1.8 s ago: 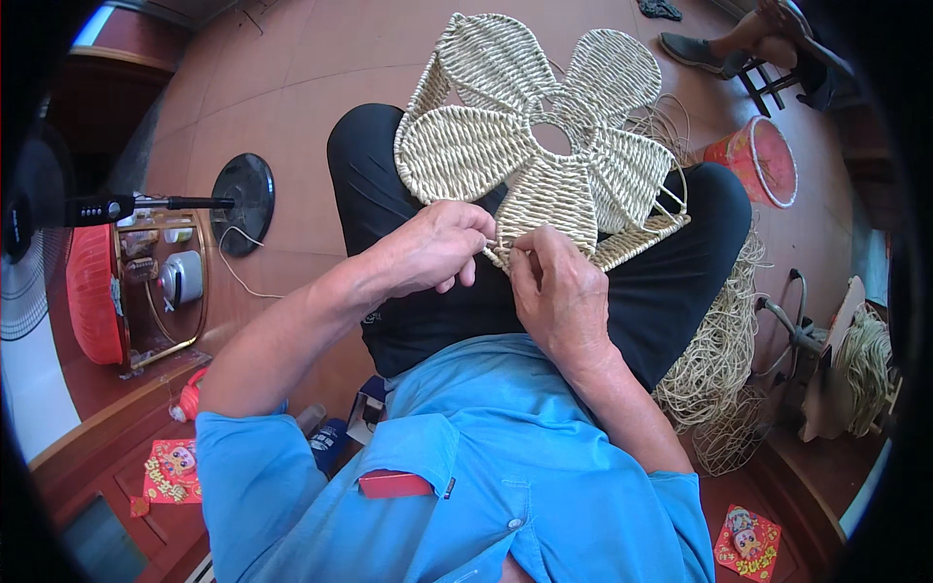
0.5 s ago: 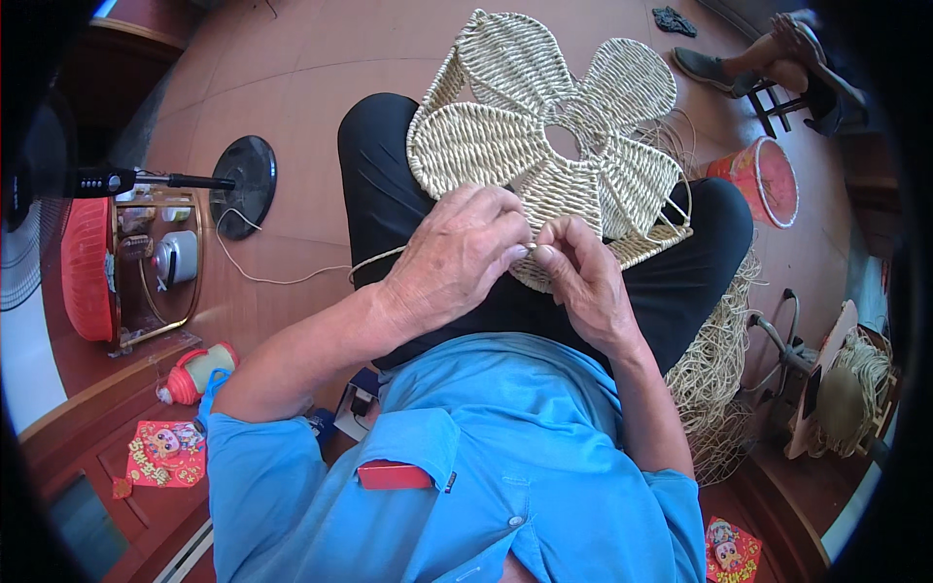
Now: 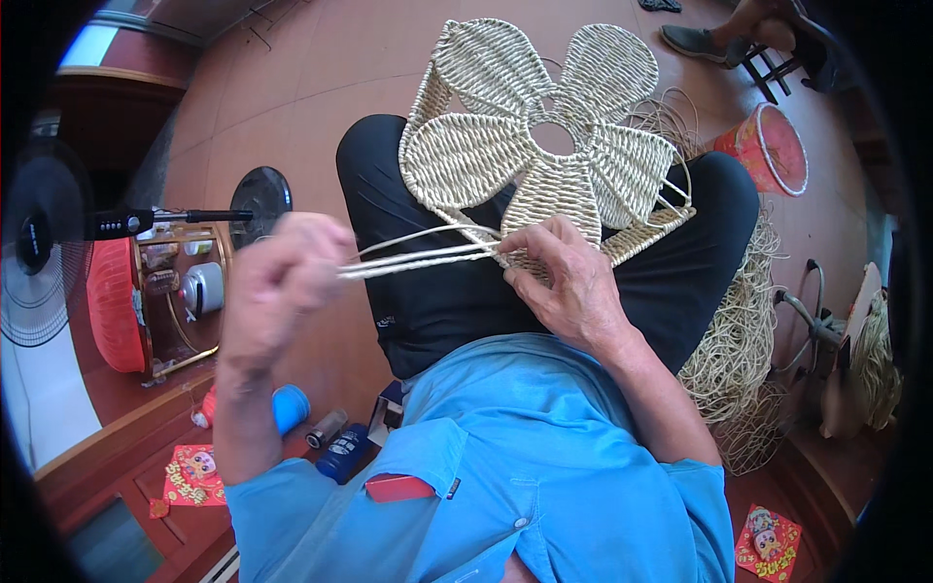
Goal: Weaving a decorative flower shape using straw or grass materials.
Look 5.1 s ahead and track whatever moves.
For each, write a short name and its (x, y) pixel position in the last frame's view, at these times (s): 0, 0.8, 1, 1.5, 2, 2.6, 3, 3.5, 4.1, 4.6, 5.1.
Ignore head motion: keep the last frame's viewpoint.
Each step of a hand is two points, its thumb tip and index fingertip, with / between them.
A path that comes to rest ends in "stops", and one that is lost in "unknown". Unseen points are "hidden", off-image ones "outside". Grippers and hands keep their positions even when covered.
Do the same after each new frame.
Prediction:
long straw weaving cord: (394, 264) (284, 263) (338, 233) (321, 190) (290, 263) (357, 241) stops
left hand: (335, 273)/(315, 296) (84, 261)/(81, 273) (259, 214)/(254, 197) (236, 187)/(240, 192) (370, 257)/(372, 234) (484, 281)/(501, 220) (482, 264)/(495, 204) (487, 240)/(504, 224) (505, 239)/(516, 230) (507, 242)/(522, 219) (507, 239)/(529, 215)
right hand: (516, 274)/(511, 249) (501, 255)/(504, 252) (503, 256)/(506, 253) (506, 255)/(508, 252) (502, 254)/(508, 250) (504, 247)/(519, 246) (515, 257)/(529, 254) (521, 265)/(532, 257) (524, 267)/(532, 256) (530, 259)/(533, 241) (527, 261)/(523, 249)

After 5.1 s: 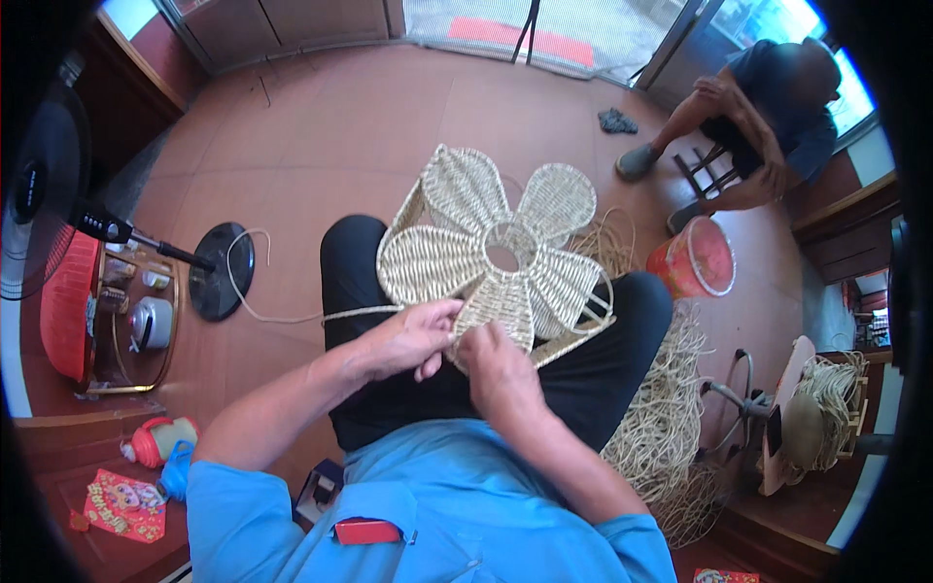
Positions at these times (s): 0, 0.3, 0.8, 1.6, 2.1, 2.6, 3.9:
long straw weaving cord: (324, 318) (327, 317) (326, 316) (546, 339) (600, 260) (573, 251) (462, 336)
left hand: (457, 337)/(477, 319) (435, 326)/(453, 297) (437, 326)/(458, 299) (476, 352)/(480, 343) (485, 349)/(484, 345) (475, 367)/(485, 347) (475, 393)/(485, 344)
right hand: (471, 357)/(469, 347) (465, 358)/(457, 343) (456, 346)/(466, 333) (606, 352)/(614, 341) (616, 335)/(619, 326) (519, 361)/(526, 359) (511, 354)/(531, 345)

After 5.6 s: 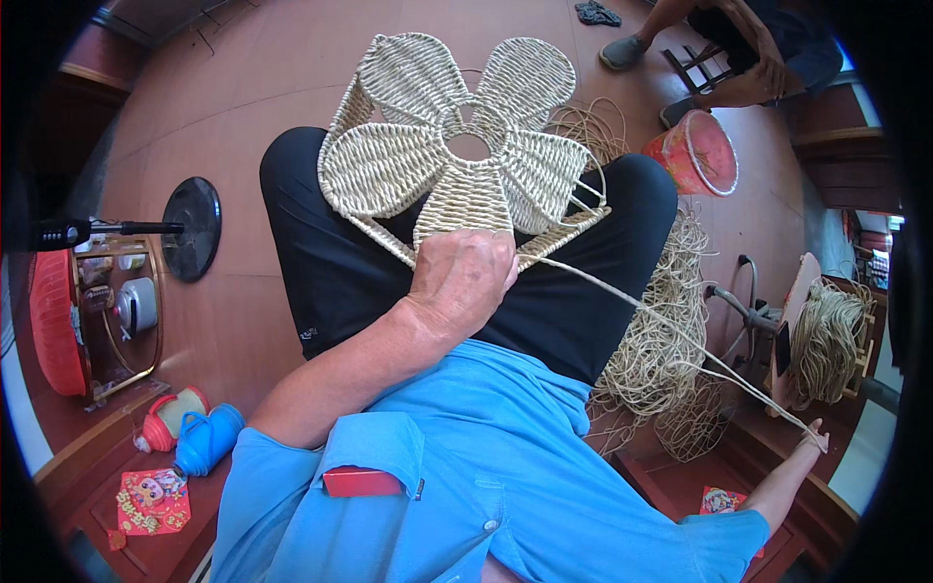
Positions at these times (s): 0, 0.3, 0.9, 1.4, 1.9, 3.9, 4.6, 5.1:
long straw weaving cord: (678, 332) (621, 277) (606, 268) (608, 271) (606, 270) (421, 249) (365, 223) (356, 229)
left hand: (516, 261)/(496, 263) (510, 259)/(494, 263) (511, 259)/(491, 265) (475, 272)/(480, 261) (473, 269)/(477, 248) (373, 227)/(361, 229) (471, 276)/(484, 262) (475, 274)/(471, 260)
right hand: (818, 415)/(820, 414) (770, 313)/(774, 300) (524, 274)/(522, 221) (520, 279)/(513, 220) (509, 282)/(521, 225) (508, 266)/(510, 259) (501, 269)/(500, 262) (503, 266)/(498, 264)

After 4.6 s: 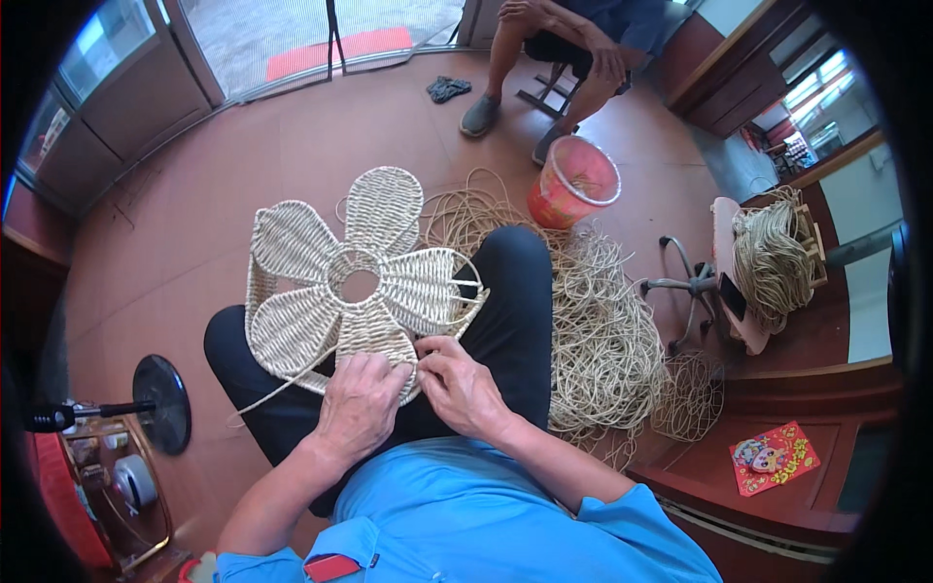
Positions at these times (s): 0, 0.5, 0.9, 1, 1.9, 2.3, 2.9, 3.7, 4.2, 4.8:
long straw weaving cord: (299, 376) (295, 382) (294, 381) (299, 380) (322, 343) (272, 363) (289, 354) stops
left hand: (398, 390)/(404, 374) (403, 385)/(396, 375) (399, 383)/(388, 374) (388, 390)/(372, 385) (302, 341)/(289, 338) (373, 381)/(376, 357) (330, 386)/(331, 377) (368, 379)/(375, 356) (357, 380)/(359, 358) (333, 359)/(351, 353)
right hand: (421, 373)/(420, 367) (423, 371)/(421, 369) (416, 376)/(422, 370) (414, 378)/(423, 371) (397, 396)/(384, 378) (385, 407)/(381, 378) (384, 410)/(384, 381) (386, 405)/(391, 388) (380, 396)/(367, 374) (365, 393)/(361, 382)

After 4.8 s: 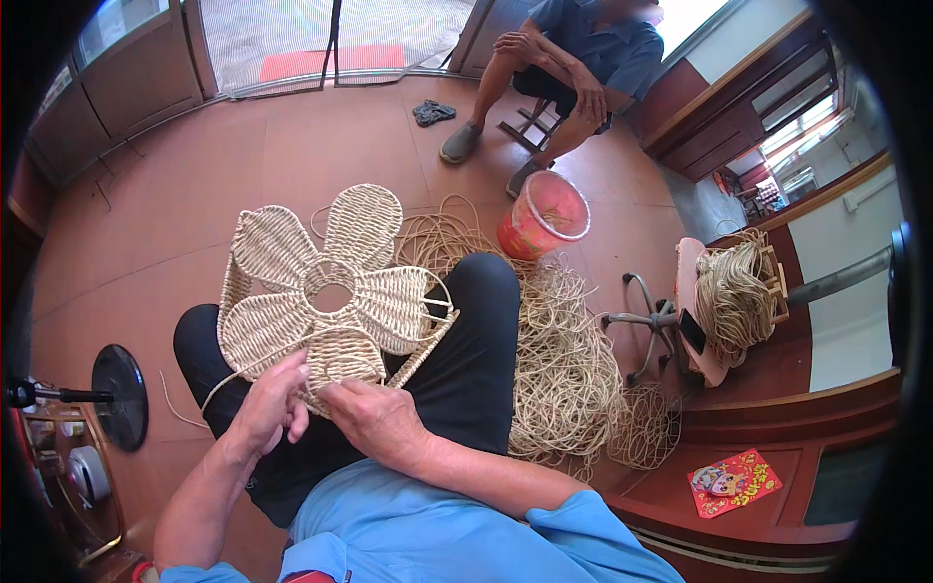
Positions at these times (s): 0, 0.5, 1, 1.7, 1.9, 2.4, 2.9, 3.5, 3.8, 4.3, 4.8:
long straw weaving cord: (262, 360) (264, 361) (259, 361) (262, 355) (263, 357) (266, 354) (200, 400) (176, 452) (298, 411) (214, 402) (222, 439)
left hand: (303, 368)/(319, 364) (297, 352)/(312, 374) (300, 349)/(304, 373) (316, 398)/(320, 362) (325, 400)/(333, 366) (321, 394)/(323, 361) (86, 374)/(83, 390) unknown
right hand: (332, 405)/(328, 393) (333, 398)/(335, 394) (341, 396)/(338, 390) (335, 398)/(338, 388) (332, 398)/(340, 385) (377, 385)/(373, 383) (378, 385)/(373, 381) (375, 387)/(371, 383) (374, 386)/(370, 384) (336, 397)/(339, 392) (321, 397)/(331, 397)

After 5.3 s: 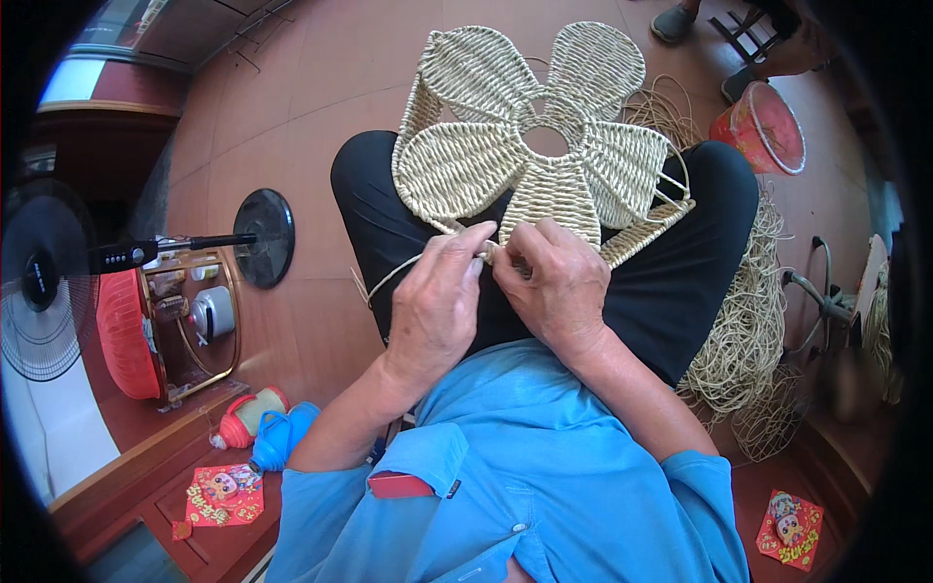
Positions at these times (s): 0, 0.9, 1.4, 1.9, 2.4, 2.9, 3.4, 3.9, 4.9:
long straw weaving cord: (391, 274) (383, 280) (385, 282) (393, 266) (399, 259) (402, 254) (395, 247) (394, 249) (399, 234)
left hand: (470, 262)/(487, 221) (477, 257)/(490, 207) (501, 242)/(505, 218) (500, 246)/(500, 205) (507, 254)/(502, 207) (505, 253)/(502, 202) (499, 252)/(509, 199) (499, 249)/(511, 198) (484, 230)/(494, 181)
right hand: (501, 251)/(522, 259) (523, 282)/(519, 262) (528, 285)/(523, 261) (529, 285)/(524, 257) (530, 280)/(532, 251) (532, 281)/(528, 250) (533, 265)/(535, 251) (532, 260)/(535, 252) (543, 250)/(551, 240)

